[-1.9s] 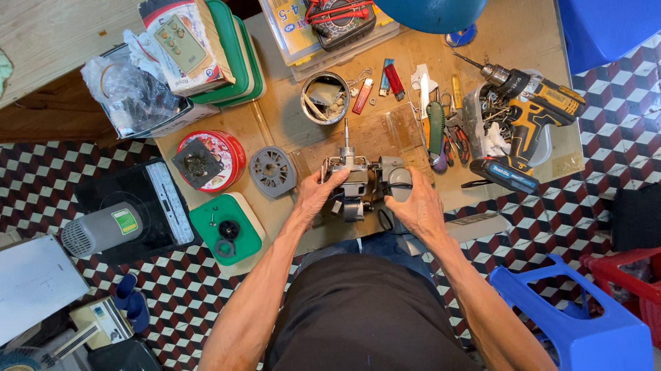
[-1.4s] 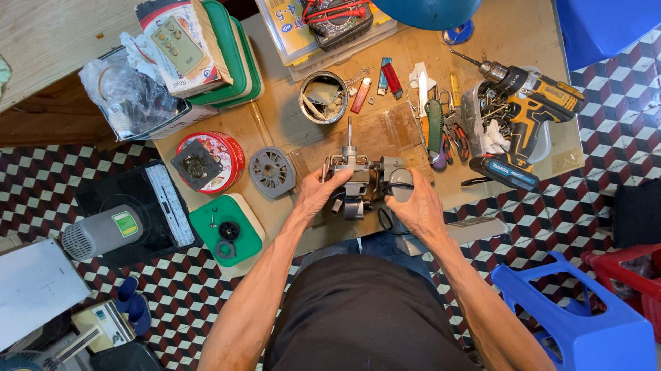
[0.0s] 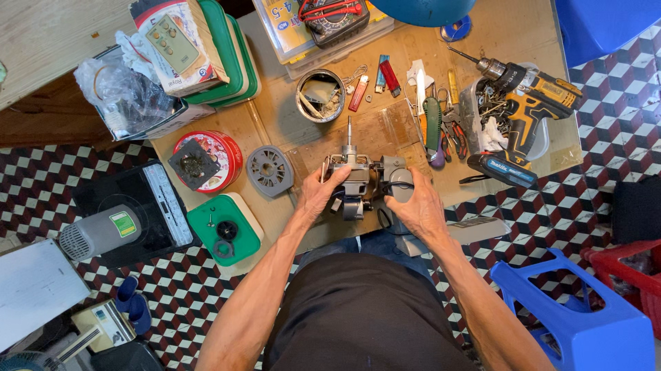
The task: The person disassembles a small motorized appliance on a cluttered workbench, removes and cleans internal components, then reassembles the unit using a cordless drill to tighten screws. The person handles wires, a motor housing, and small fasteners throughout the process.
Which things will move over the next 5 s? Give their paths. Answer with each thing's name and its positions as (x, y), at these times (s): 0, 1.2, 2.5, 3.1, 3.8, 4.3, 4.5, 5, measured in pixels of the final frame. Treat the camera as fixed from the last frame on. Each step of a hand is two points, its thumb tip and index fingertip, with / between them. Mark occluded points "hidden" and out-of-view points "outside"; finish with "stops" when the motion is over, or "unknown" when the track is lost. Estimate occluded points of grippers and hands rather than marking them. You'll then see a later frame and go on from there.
left hand: (346, 171)/(344, 170) (359, 183)/(341, 159) (346, 170)/(346, 173) (351, 171)/(343, 160) (362, 169)/(345, 153) (361, 162)/(349, 161) (361, 160)/(347, 163) (361, 163)/(342, 162)
right hand: (388, 199)/(412, 167) (392, 206)/(414, 176) (390, 200)/(415, 169) (389, 194)/(408, 165) (391, 175)/(396, 161) stops

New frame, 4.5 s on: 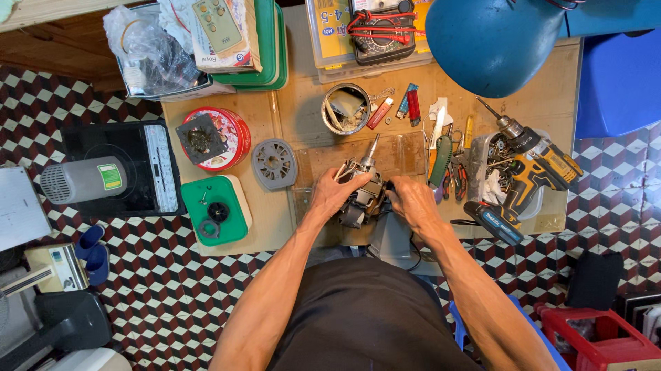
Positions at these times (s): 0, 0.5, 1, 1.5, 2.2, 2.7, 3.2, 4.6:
crumpled white tissue: (440, 111) (440, 111) (440, 111) (440, 111) (440, 111) (437, 106) (439, 135) (476, 209)
left hand: (367, 178)/(350, 176) (366, 181)/(346, 172) (360, 173)/(341, 177) (356, 176)/(346, 175) (351, 185)/(332, 169) (303, 190)/(290, 179) (332, 174)/(332, 158) (459, 197)/(467, 190)
right hand: (391, 194)/(395, 188) (389, 195)/(397, 187) (385, 191)/(388, 182) (419, 201)/(421, 194) (449, 110)/(450, 105) (437, 105)/(446, 97) (448, 135)/(446, 125) (473, 202)/(483, 194)

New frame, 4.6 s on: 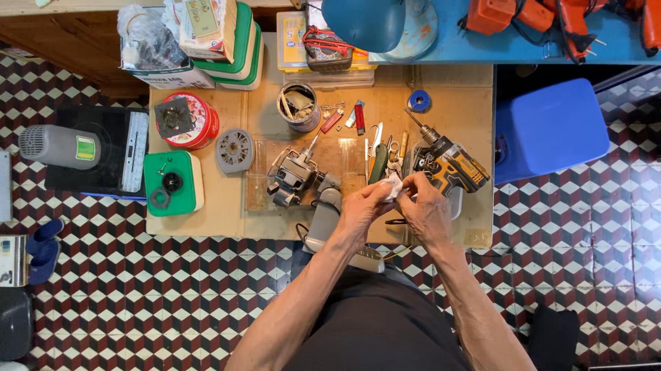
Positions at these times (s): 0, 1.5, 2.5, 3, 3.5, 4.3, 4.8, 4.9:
yellow and black cordless drill: (450, 165) (403, 244) (364, 263) (362, 264) stops
left hand: (385, 186)/(394, 184) (296, 209)/(302, 210) (295, 206)/(302, 205) (295, 205)/(302, 206) (295, 203)/(301, 204) (279, 194)/(298, 202) (287, 181)/(302, 202) (285, 178)/(299, 192)
right hand: (396, 190)/(406, 186) (398, 247)/(396, 237) (361, 262)/(356, 258) (360, 261)/(355, 258) (358, 261)/(351, 258) (356, 266)/(346, 254) (360, 260)/(348, 256) (360, 259)/(348, 255)

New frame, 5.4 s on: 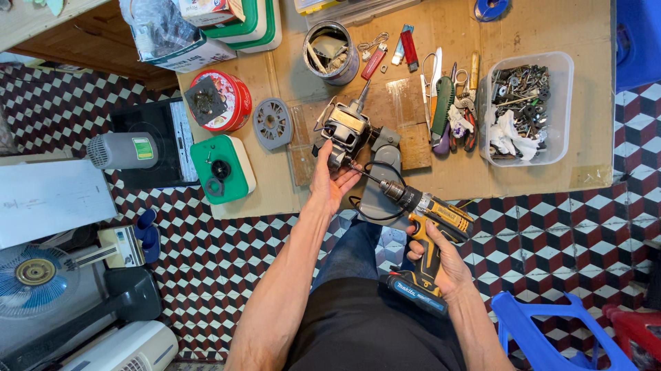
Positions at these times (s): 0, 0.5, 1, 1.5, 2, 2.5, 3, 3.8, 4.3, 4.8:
yellow and black cordless drill: (432, 229) (434, 229) (436, 228) (437, 230) (441, 230) (450, 227) (484, 209) (495, 194) (604, 162) outside
left hand: (326, 143)/(347, 155) (327, 144)/(346, 155) (336, 156)/(347, 158) (353, 171)/(347, 161) (357, 172)/(355, 164) (363, 179)/(363, 171) (302, 193)/(303, 188) (232, 182)/(235, 176) (334, 184)/(339, 177) (351, 187)/(355, 185)
right hand: (430, 223)/(415, 219) (434, 222)/(418, 218) (438, 222)/(422, 219) (438, 223)/(423, 220) (440, 224)/(425, 219) (449, 222)/(436, 218) (485, 208)/(462, 212) (497, 192)/(479, 186) (618, 148)/(594, 142) outside/(639, 34)

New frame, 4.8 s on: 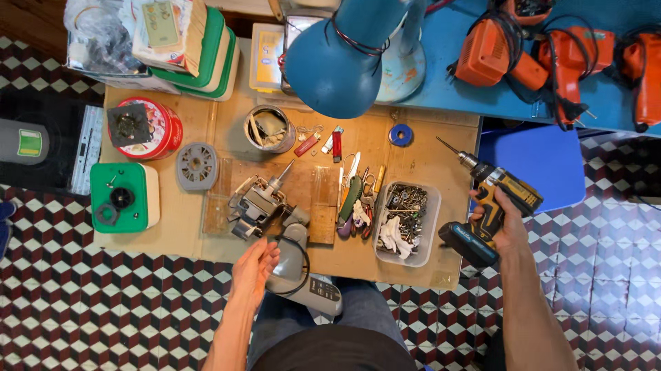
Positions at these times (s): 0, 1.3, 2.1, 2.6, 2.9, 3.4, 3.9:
fan motor with gray stand: (281, 227) (281, 227) (281, 213) (282, 215) (286, 217) (288, 223) (289, 222)
yellow and black cordless drill: (498, 198) (454, 197) stops
left hand: (260, 244)/(265, 241) (269, 228)/(273, 226) (282, 231)/(284, 230) (290, 232)/(293, 229) (288, 237)/(287, 234) (260, 233)/(261, 228) (260, 233)/(264, 228)
right hand: (498, 189)/(485, 187) (340, 240)/(343, 231) (288, 219)/(293, 233) (291, 218)/(299, 232) (299, 224)/(308, 237) (328, 247)/(334, 246) (292, 242)/(319, 213)

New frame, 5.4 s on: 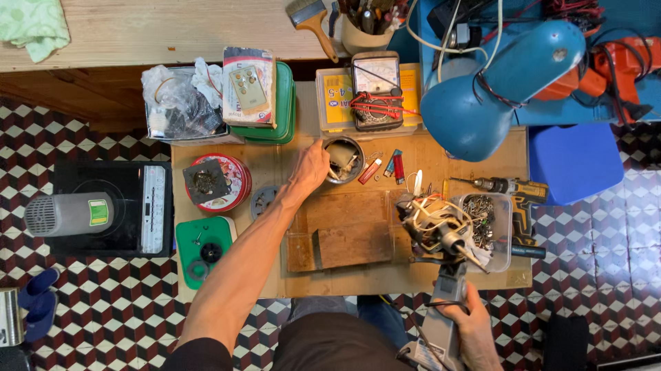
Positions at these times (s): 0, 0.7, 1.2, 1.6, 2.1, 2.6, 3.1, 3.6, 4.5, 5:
fan motor with gray stand: (446, 253) (462, 257) (405, 254) (395, 277) (425, 293) (431, 270) (430, 264) (432, 252) (439, 235) (436, 237)
yellow and black cordless drill: (521, 201) (521, 201) (521, 201) (521, 201) (521, 201) (521, 201) (521, 201) (521, 201) (507, 199) (529, 200)
open round tin can: (342, 160) (383, 211) (389, 218) (396, 227) (396, 227) hidden hidden hidden hidden hidden
left hand: (324, 150)/(322, 146) (370, 204)/(363, 199) (312, 194)/(356, 190) (370, 308)/(329, 254) (422, 301)/(372, 255) (408, 235)/(372, 218) (406, 241)/(359, 213) (407, 246)/(376, 193) (390, 235)/(356, 195) (392, 237)/(360, 210)
right hand: (445, 305)/(447, 282) (465, 306)/(459, 274) (426, 294)/(400, 279) (407, 289)/(390, 269) (428, 296)/(413, 291) (427, 259)/(421, 275) (429, 246)/(423, 265) (448, 227)/(432, 236) (505, 208)/(510, 207) (520, 217)/(538, 208)

